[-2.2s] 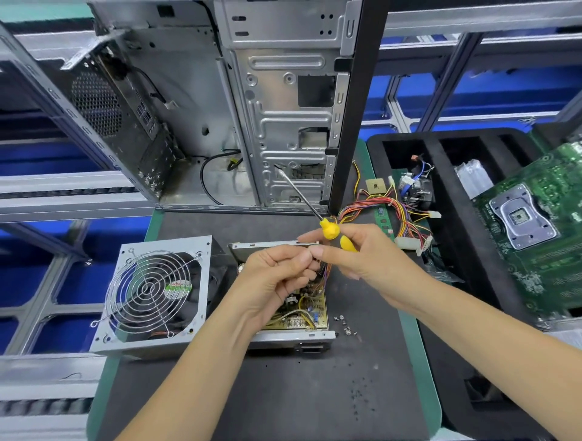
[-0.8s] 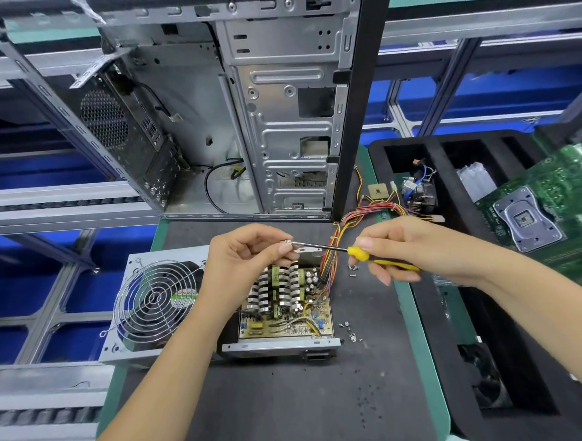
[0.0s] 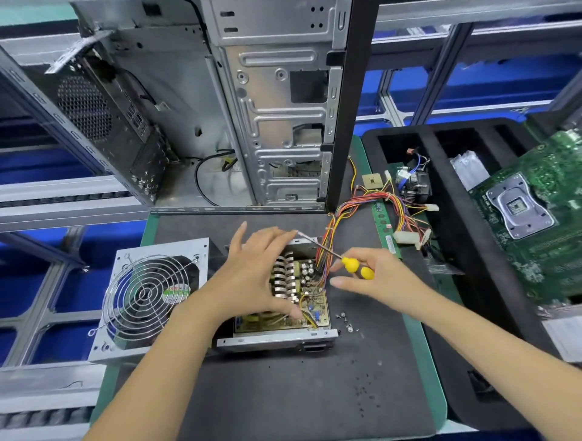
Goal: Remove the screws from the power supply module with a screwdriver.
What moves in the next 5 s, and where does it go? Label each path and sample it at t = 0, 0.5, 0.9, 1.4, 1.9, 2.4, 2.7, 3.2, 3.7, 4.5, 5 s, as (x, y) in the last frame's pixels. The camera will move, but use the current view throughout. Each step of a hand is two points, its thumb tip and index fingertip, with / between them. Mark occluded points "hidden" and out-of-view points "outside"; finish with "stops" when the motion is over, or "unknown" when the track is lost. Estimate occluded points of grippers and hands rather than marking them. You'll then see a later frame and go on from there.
yellow-handled screwdriver: (346, 262) (340, 260) (341, 259) (338, 261) (373, 261) (376, 294) (369, 295) (363, 295) (363, 296) (353, 295) (354, 293)
small silver screw: (299, 233) (295, 231) (300, 228) (297, 230) (310, 257) hidden hidden hidden hidden hidden hidden
left hand: (304, 318)/(296, 231) (299, 310)/(291, 239) (299, 307)/(292, 240) (292, 305)/(288, 245) (291, 305)/(289, 243) (294, 301)/(291, 238) stops
right hand: (330, 282)/(334, 276) (320, 273)/(335, 275) (319, 268)/(332, 275) (317, 270)/(330, 272) (367, 265)/(378, 269) (368, 296)/(379, 283) (360, 299)/(371, 282) (360, 299)/(372, 286) (362, 297)/(374, 285) (344, 294)/(354, 280) (341, 292)/(355, 278)

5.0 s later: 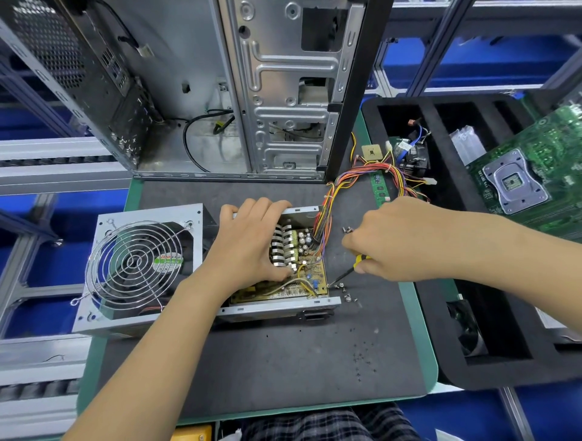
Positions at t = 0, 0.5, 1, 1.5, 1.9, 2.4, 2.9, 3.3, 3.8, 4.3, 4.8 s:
yellow-handled screwdriver: (359, 262) (353, 262) (351, 262) (342, 258) (349, 258) (341, 266) (341, 259) (346, 261) (341, 263) stops
right hand: (345, 260)/(360, 247) (340, 260)/(347, 243) (335, 262)/(342, 244) (326, 257)/(344, 243) (350, 247)/(340, 244) (335, 262)/(327, 246) (334, 258)/(334, 234) (350, 234)/(358, 237) (347, 231)/(347, 235) (356, 245)/(347, 242) (348, 249)/(334, 238)

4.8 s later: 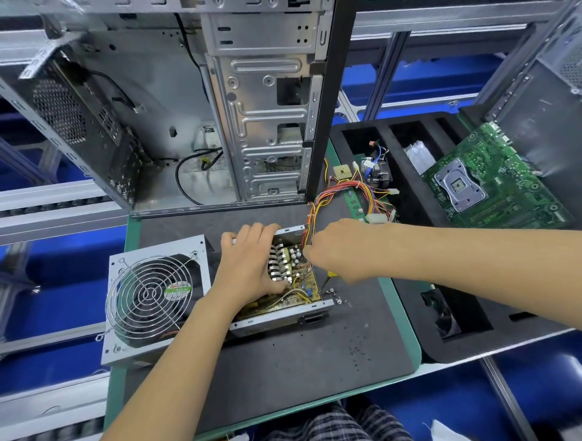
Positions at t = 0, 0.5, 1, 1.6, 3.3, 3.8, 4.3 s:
yellow-handled screwdriver: (331, 273) (333, 270) (331, 273) (328, 272) (326, 272) (329, 273) (345, 242)
left hand: (290, 281)/(278, 225) (290, 282)/(279, 226) (289, 282)/(278, 226) (290, 283)/(277, 227) (320, 285)/(322, 267) (318, 283)/(316, 274) (307, 271)/(313, 266)
right hand: (333, 258)/(321, 250) (337, 268)/(332, 252) (334, 269)/(320, 254) (331, 256)/(322, 251) (327, 252)/(332, 250) (334, 255)/(335, 256) (345, 241)/(351, 230)

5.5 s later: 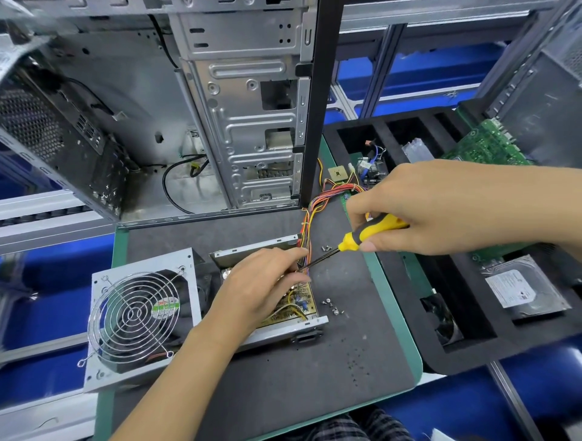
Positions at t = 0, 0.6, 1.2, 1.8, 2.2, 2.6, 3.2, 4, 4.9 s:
yellow-handled screwdriver: (353, 240) (357, 250) (344, 285) (339, 286) (338, 286) (335, 286) (330, 282) (318, 292) (326, 281)
left hand: (308, 274)/(305, 249) (325, 295)/(316, 251) (294, 310)/(298, 308) (293, 306)/(299, 304) (292, 306)/(298, 305) (295, 304)/(302, 303) (316, 301)/(318, 293) (312, 297)/(316, 284) (326, 292)/(323, 284)
right hand: (355, 249)/(368, 237) (354, 249)/(380, 242) (338, 279)/(369, 271) (333, 281)/(362, 271) (331, 281)/(360, 271) (327, 282)/(354, 272) (317, 285)/(326, 269) (320, 271)/(326, 271) (319, 280)/(310, 257)

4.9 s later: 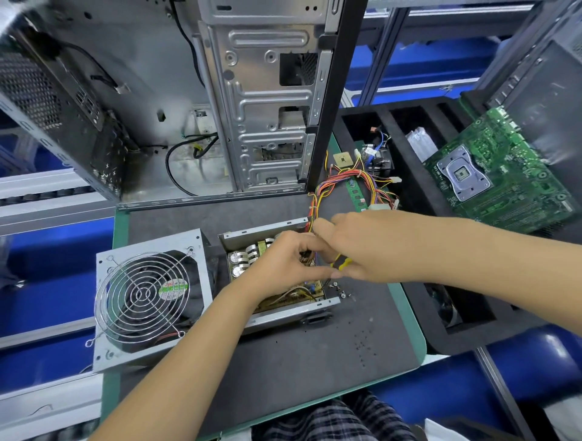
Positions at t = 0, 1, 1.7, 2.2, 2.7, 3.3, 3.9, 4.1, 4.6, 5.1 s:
yellow-handled screwdriver: (340, 262) (337, 272) (338, 273) (332, 272) (332, 276) (336, 266) (335, 269) (331, 268) (334, 264) (335, 264)
left hand: (338, 274)/(335, 266) (351, 282)/(358, 264) (339, 282)/(349, 269) (341, 279)/(347, 268) (338, 286)/(335, 276) (346, 279)/(347, 261) (336, 278)/(350, 268) (326, 277)/(338, 265) (335, 274)/(350, 252) (335, 277)/(352, 259)
right hand: (333, 261)/(325, 238) (321, 249)/(337, 238) (321, 246)/(357, 245) (331, 244)/(335, 242) (317, 255)/(340, 255) (321, 239)/(351, 242) (324, 250)/(350, 241) (348, 244)/(327, 239) (351, 236)/(333, 233) (343, 236)/(345, 237)

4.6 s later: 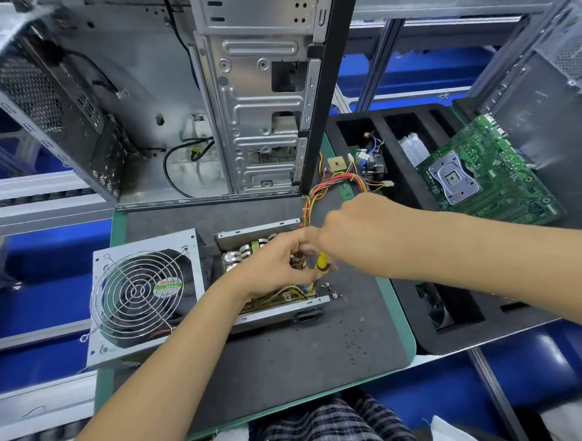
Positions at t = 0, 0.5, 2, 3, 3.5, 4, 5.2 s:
yellow-handled screwdriver: (323, 262) (324, 262) (324, 263) (323, 265) (319, 263) (344, 238) (374, 238)
left hand: (325, 273)/(338, 251) (325, 275)/(340, 257) (326, 274)/(336, 258) (328, 275)/(332, 261) (327, 277)/(321, 262) (341, 258)/(336, 238) (305, 214)/(308, 213)
right hand: (339, 235)/(323, 233) (332, 235)/(333, 235) (337, 241)/(310, 232) (341, 240)/(310, 233) (328, 241)/(310, 233) (359, 229)/(360, 220) (384, 251)/(376, 250)

